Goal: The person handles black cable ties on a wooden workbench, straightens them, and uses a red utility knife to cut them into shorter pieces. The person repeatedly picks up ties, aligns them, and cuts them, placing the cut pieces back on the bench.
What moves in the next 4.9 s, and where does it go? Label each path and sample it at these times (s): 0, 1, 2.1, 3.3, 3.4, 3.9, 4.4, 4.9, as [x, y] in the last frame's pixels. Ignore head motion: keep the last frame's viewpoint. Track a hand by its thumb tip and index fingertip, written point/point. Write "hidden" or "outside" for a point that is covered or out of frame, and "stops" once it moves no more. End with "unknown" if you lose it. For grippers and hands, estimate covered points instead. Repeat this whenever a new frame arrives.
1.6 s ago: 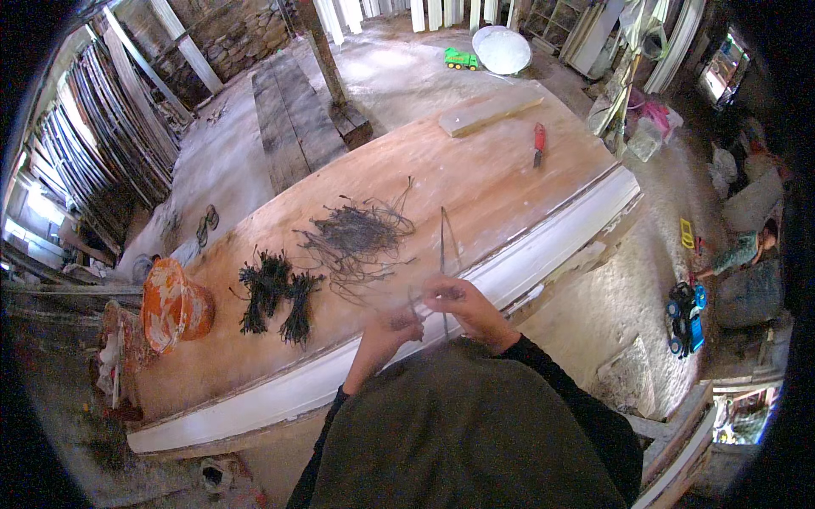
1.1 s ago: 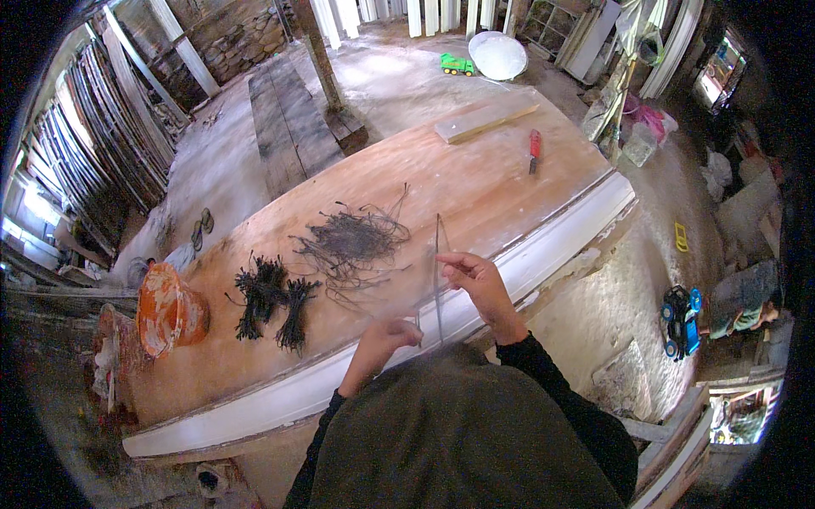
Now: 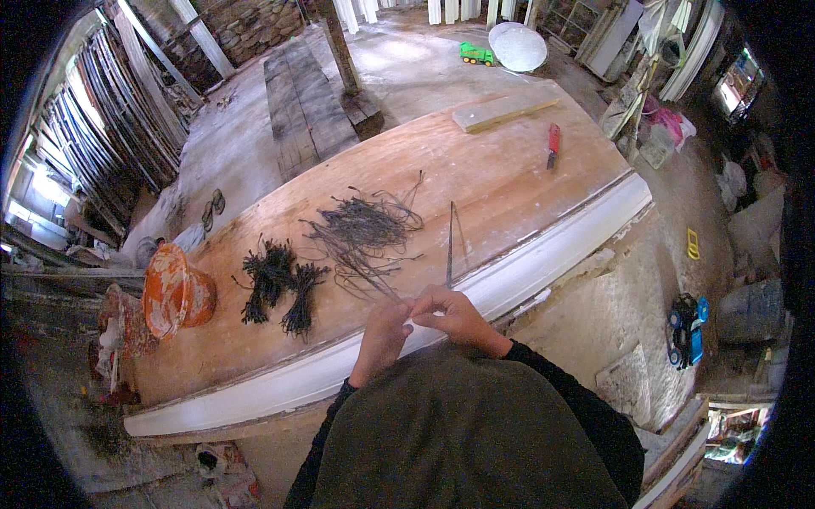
short thin black tie: [397, 298] [427, 283] [423, 292] [414, 306] [414, 308] [400, 310] [416, 302] [435, 282]
left hand: [400, 306]/[399, 306] [404, 309]/[392, 293] [407, 311]/[382, 284] [412, 311]/[410, 308] [412, 314]/[412, 312] [386, 300]/[386, 298] [412, 315]/[398, 284] [427, 321]/[415, 291]
right hand: [418, 319]/[418, 316] [418, 314]/[414, 311] [418, 306]/[418, 297] [419, 313]/[419, 310] [417, 314]/[420, 313] [409, 318]/[413, 313] [415, 309]/[416, 302] [431, 284]/[435, 285]

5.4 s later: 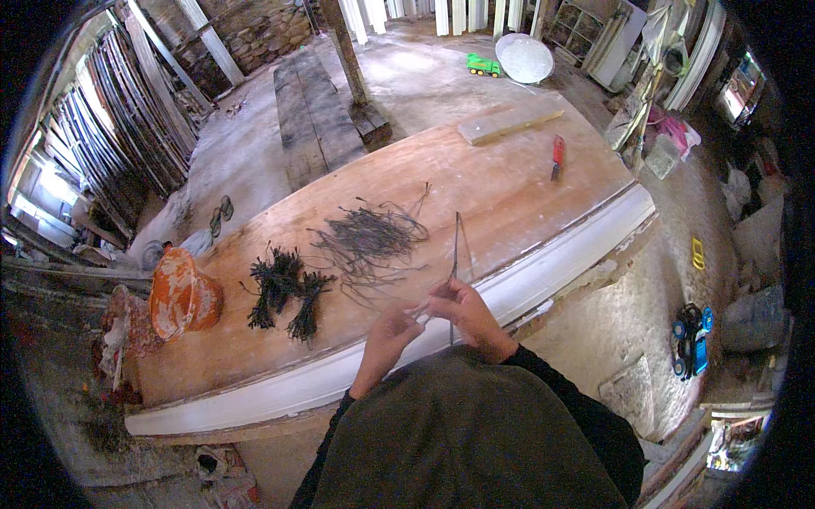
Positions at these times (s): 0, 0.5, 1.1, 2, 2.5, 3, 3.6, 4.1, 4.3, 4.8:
short thin black tie: [429, 300] [412, 314] [432, 310] [443, 321] [399, 328] [434, 316] [412, 314] [415, 311] [391, 324] [449, 315]
left hand: [422, 327]/[416, 309] [391, 314]/[388, 315] [414, 336]/[410, 337] [434, 358]/[429, 353] [378, 309]/[374, 312] [423, 352]/[423, 345] [388, 311]/[385, 311] [393, 321]/[388, 322] [369, 304]/[366, 306] [448, 355]/[450, 350]
right hand: [432, 302]/[433, 293] [442, 321]/[435, 318] [453, 285]/[455, 276] [449, 290]/[450, 284] [435, 350]/[426, 347] [443, 289]/[443, 278] [437, 332]/[437, 324] [446, 295]/[448, 291] [429, 363]/[420, 354] [447, 279]/[451, 278]

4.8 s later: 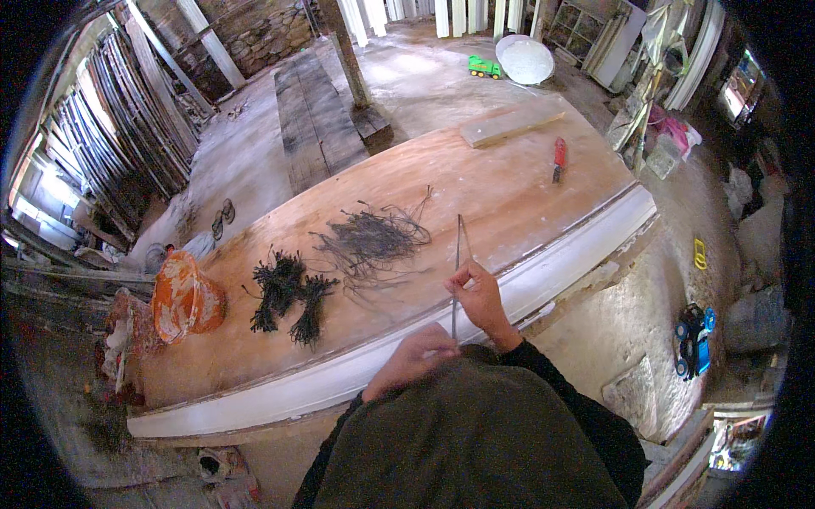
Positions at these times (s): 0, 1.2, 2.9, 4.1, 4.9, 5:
short thin black tie: [452, 318] [443, 312] [407, 336] hidden hidden hidden
left hand: [451, 358]/[453, 353] [446, 349]/[446, 347] [389, 306]/[387, 307] [366, 282]/[354, 263] [626, 254]/[630, 231] [641, 254]/[645, 231]
right hand: [450, 282]/[454, 281] [453, 282]/[453, 275] [419, 366]/[432, 366] [460, 364]/[467, 364] [634, 395]/[635, 389] [645, 389]/[646, 385]

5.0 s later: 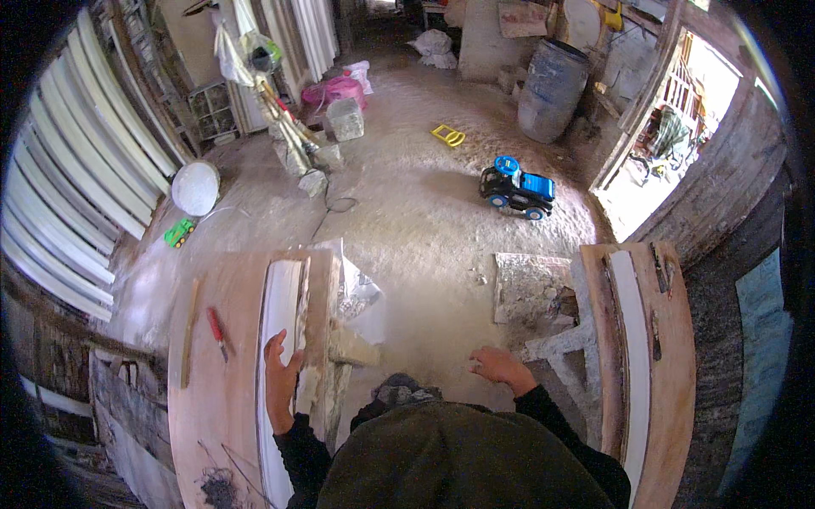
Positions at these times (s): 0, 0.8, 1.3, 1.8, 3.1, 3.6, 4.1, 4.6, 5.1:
long black plastic strip: [335, 205] [335, 205] [335, 205] hidden [310, 66] [272, 87] [278, 128] [283, 110] [356, 122]
left hand: [298, 354]/[282, 334] [311, 237]/[307, 231] [299, 185]/[293, 188] [274, 158]/[270, 164] [264, 70]/[266, 55] [265, 69]/[267, 58] [265, 72]/[270, 67] [265, 66]/[270, 53] [261, 59]/[266, 51]
right hand: [471, 370]/[473, 359] [467, 261]/[472, 264] [387, 164]/[392, 166] [278, 88]/[279, 91] [246, 43]/[246, 51] [221, 57]/[217, 62] [239, 92]/[237, 100] [259, 78]/[259, 84] [361, 120]/[361, 117]

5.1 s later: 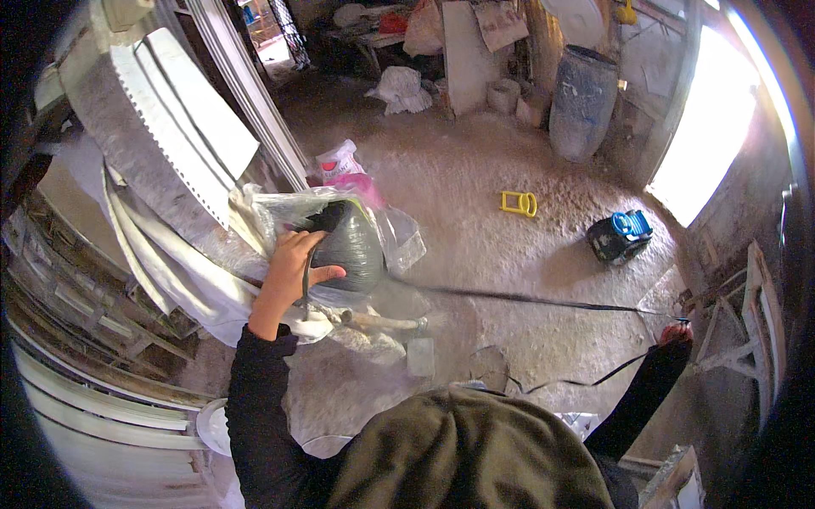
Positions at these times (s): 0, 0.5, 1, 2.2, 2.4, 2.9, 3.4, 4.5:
long black plastic strip: [599, 308] [631, 337] [479, 344] [563, 299] [596, 290] [401, 286] [420, 254] [485, 339]
left hand: [348, 276]/[326, 233] [347, 278]/[334, 238] [347, 285]/[335, 245] [370, 263]/[344, 242] [355, 270]/[337, 244] [351, 276]/[339, 247] [356, 278]/[344, 251] [353, 308]/[362, 276]
right hand: [689, 334]/[684, 328] [743, 368]/[743, 354] [548, 314]/[555, 290] [588, 292]/[583, 310] [637, 304]/[631, 313] [415, 301]/[434, 256] [417, 253]/[431, 265] [521, 329]/[521, 335]

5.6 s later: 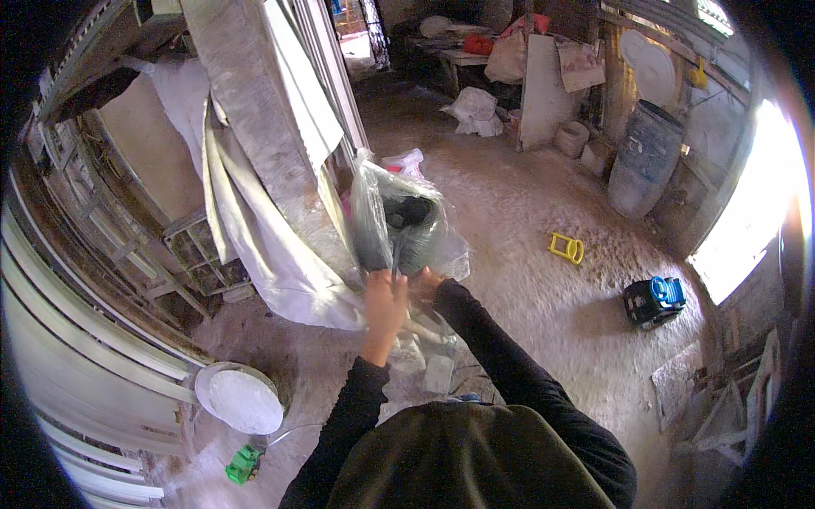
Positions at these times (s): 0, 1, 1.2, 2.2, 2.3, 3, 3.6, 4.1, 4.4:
long black plastic strip: [414, 290] [448, 308] [469, 365] [528, 470] [508, 441] outside outside outside outside
left hand: [406, 281]/[392, 280] [437, 305]/[428, 300] [461, 365]/[467, 350] [451, 417]/[476, 388] [465, 456]/[494, 429] [495, 433]/[509, 410] [473, 410]/[476, 412] outside [507, 488]/[511, 487]
right hand: [423, 266]/[416, 277] [453, 315]/[444, 316] [465, 384]/[462, 380] [532, 492]/[538, 481] [521, 484]/[527, 471] outside outside outside outside

